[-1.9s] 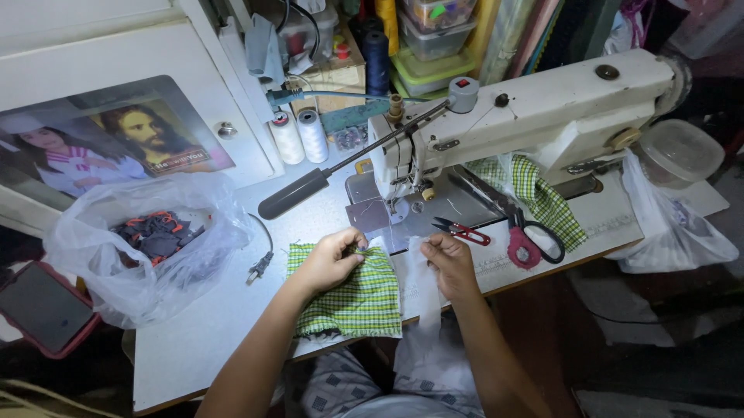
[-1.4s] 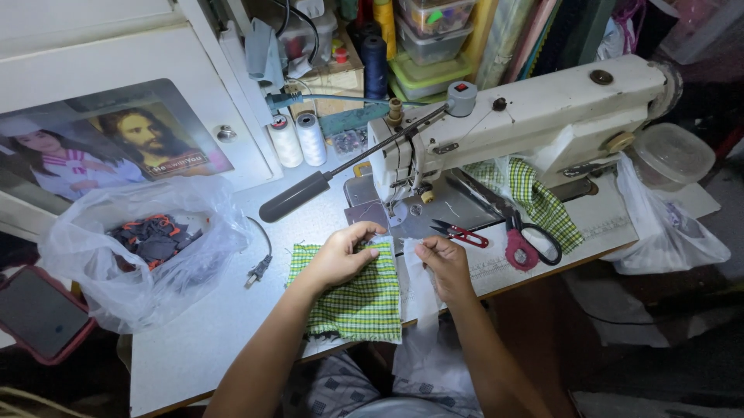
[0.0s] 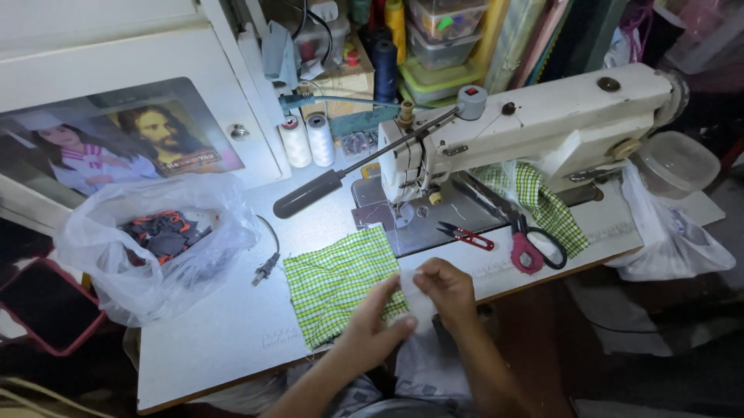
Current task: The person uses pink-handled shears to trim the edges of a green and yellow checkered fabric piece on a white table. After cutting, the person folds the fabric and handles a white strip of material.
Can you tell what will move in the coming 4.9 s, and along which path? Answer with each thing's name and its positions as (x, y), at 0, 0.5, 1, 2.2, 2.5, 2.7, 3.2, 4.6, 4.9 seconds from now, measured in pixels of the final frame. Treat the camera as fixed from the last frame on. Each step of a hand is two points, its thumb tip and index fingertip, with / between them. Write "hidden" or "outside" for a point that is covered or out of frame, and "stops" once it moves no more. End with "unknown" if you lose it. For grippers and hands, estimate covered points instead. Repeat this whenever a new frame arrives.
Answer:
pink-handled shears: (516, 223) (516, 223) (522, 223) (481, 336) (512, 344) (559, 350) (533, 356) (452, 332) (455, 338)
white strip of material: (420, 313) (420, 347) (419, 383) (419, 383) (419, 383) (419, 383) (419, 383) hidden hidden
right hand: (417, 275)/(422, 281) (453, 303)/(446, 297) (538, 259)/(537, 237) (513, 373)/(521, 363) (495, 378)/(510, 368) (528, 393)/(539, 377) (535, 414)/(544, 399) (468, 379)/(475, 379) (466, 386)/(484, 386)

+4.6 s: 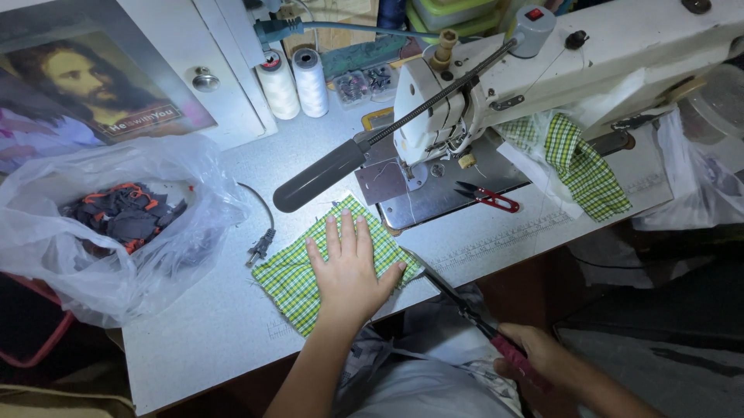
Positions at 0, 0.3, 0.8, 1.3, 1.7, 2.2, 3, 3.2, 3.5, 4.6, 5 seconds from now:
green checkered fabric piece: (331, 267) (331, 269) (330, 271) (329, 276) (329, 277) (330, 278) (328, 281) stops
pink-handled shears: (477, 322) (478, 324) (478, 326) (463, 316) (462, 315) (462, 317) (446, 300) (444, 299) (445, 300) (434, 286) (436, 287)
left hand: (404, 259)/(360, 217) (403, 261)/(360, 217) (403, 264)/(359, 219) (405, 267)/(359, 223) (405, 269)/(359, 225) (406, 271)/(358, 226) (406, 274)/(356, 229) (406, 275)/(355, 230) stops
right hand: (491, 365)/(493, 357) (486, 367)/(502, 363) (485, 371)/(508, 367) (470, 354)/(479, 352) (466, 352)/(488, 350) (463, 358)/(483, 359) (448, 335)/(467, 334) (445, 333)/(473, 334) (446, 337)/(478, 335) (433, 321)/(463, 319) (437, 325)/(466, 322)

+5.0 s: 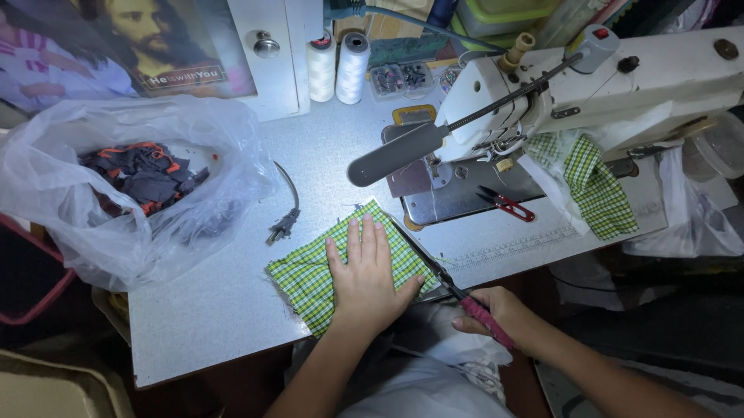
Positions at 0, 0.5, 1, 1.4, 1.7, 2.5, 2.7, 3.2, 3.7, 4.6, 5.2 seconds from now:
pink-handled shears: (451, 286) (439, 270) (436, 268) (434, 267) (436, 267) (430, 262) (430, 262) (430, 261) (455, 267) (514, 293) (490, 296)
left hand: (423, 277)/(378, 223) (420, 278)/(380, 226) (419, 278)/(380, 226) (418, 278)/(380, 226) (417, 278)/(380, 225) (417, 278)/(380, 226) (417, 278)/(380, 226) (416, 276)/(379, 226) (399, 263)/(370, 215) (430, 257)/(441, 264) (205, 160)/(202, 162)
right hand: (449, 323)/(478, 323) (441, 301)/(465, 310) (435, 296)/(465, 307) (436, 301)/(464, 306) (436, 307)/(458, 305) (428, 292)/(456, 300) (426, 289)/(455, 299) (429, 292)/(457, 300) (476, 294)/(486, 310) (528, 333)/(529, 335) (497, 338)/(497, 327)

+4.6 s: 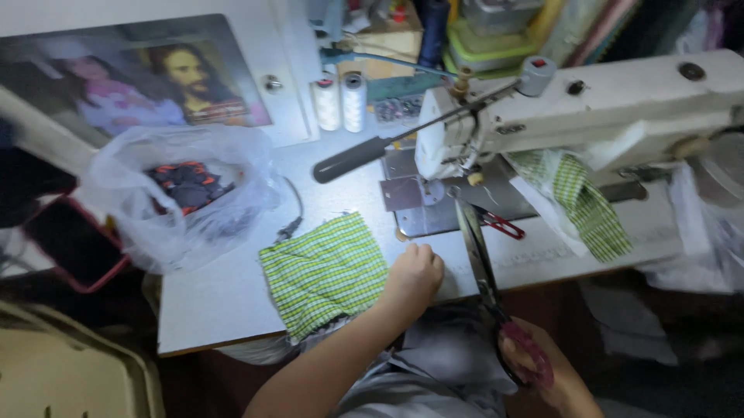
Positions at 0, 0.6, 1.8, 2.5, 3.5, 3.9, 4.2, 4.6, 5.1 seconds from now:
green checkered fabric piece: (325, 273) (325, 273) (347, 276) (354, 275) (341, 261) (343, 262) (342, 262) stops
pink-handled shears: (494, 304) (482, 313) (492, 322) (485, 325) (483, 328) (489, 325) (503, 346) (491, 341) (477, 336)
black power plug with cord: (289, 228) (289, 228) (289, 228) (341, 141) (348, 147) stops
left hand: (418, 267)/(426, 273) (233, 175)/(232, 177) (370, 294)/(375, 246) (350, 158)/(356, 143) (391, 295)/(397, 266) (391, 295)/(396, 266) (399, 293)/(394, 259) (395, 287)/(395, 258) (391, 289)/(392, 257)
right hand: (502, 343)/(509, 348) (486, 355)/(488, 345) (501, 362)/(525, 355) (494, 367)/(516, 360) (493, 366)/(516, 360) (504, 366)/(527, 356) (527, 396)/(531, 388) (512, 387)/(531, 377) (489, 374)/(506, 368)

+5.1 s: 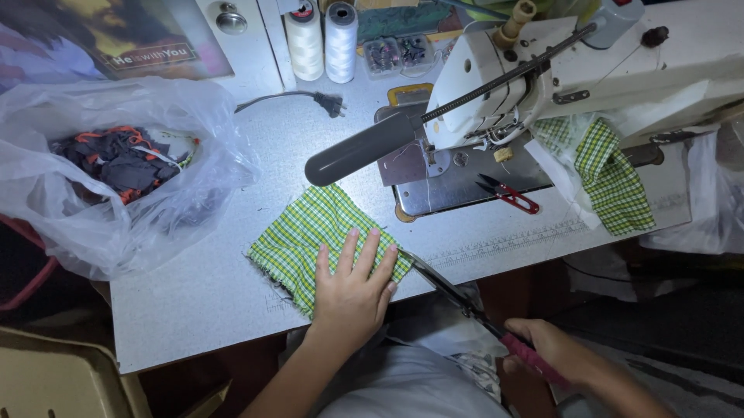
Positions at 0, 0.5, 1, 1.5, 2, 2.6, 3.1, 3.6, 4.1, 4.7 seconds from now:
green checkered fabric piece: (328, 252) (328, 254) (328, 253) (328, 252) (328, 252) (327, 253) (327, 252) (330, 266) stops
pink-handled shears: (482, 320) (477, 317) (476, 318) (475, 321) (465, 315) (457, 310) (458, 309) (449, 298) stops
left hand: (394, 284)/(395, 249) (392, 285)/(394, 249) (392, 285)/(393, 248) (392, 285)/(386, 245) (393, 289)/(386, 249) (392, 289)/(385, 248) (384, 284)/(378, 246) (374, 278)/(373, 244) (373, 278)/(371, 243) (366, 274)/(352, 232)
right hand: (495, 361)/(514, 354) (483, 360)/(491, 351) (477, 359)/(494, 359) (477, 363)/(503, 363) (469, 358)/(477, 353) (455, 350)/(484, 349) (459, 351)/(492, 347) (454, 341)/(482, 334) (446, 336)/(480, 332) (460, 333)/(483, 330)

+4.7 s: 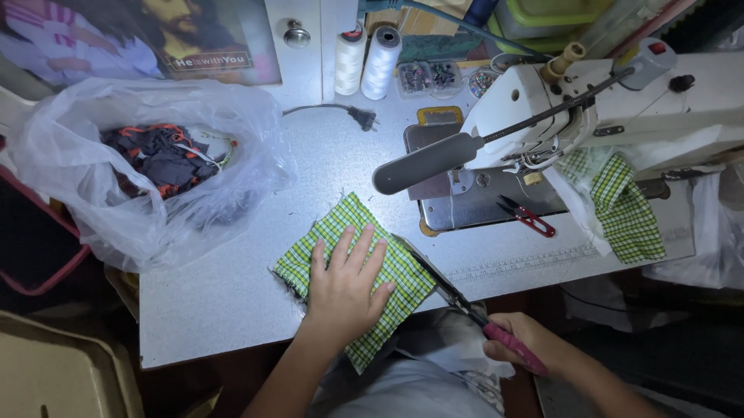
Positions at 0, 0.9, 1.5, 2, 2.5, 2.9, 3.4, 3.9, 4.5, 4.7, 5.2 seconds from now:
pink-handled shears: (470, 309) (462, 301) (456, 297) (451, 291) (450, 293) (443, 283) (439, 277) (439, 278) (430, 268) stops
left hand: (393, 283)/(382, 241) (393, 283)/(378, 239) (383, 264)/(368, 224) (383, 264)/(367, 222) (381, 264)/(366, 223) (380, 263)/(364, 222) stops
right hand: (479, 347)/(500, 345) (462, 338)/(499, 334) (459, 333)/(491, 330) (451, 329)/(483, 325) (451, 329)/(485, 326) (444, 319)/(472, 316) (439, 312)/(470, 309) (438, 313)/(472, 311) (424, 304)/(460, 306) stops

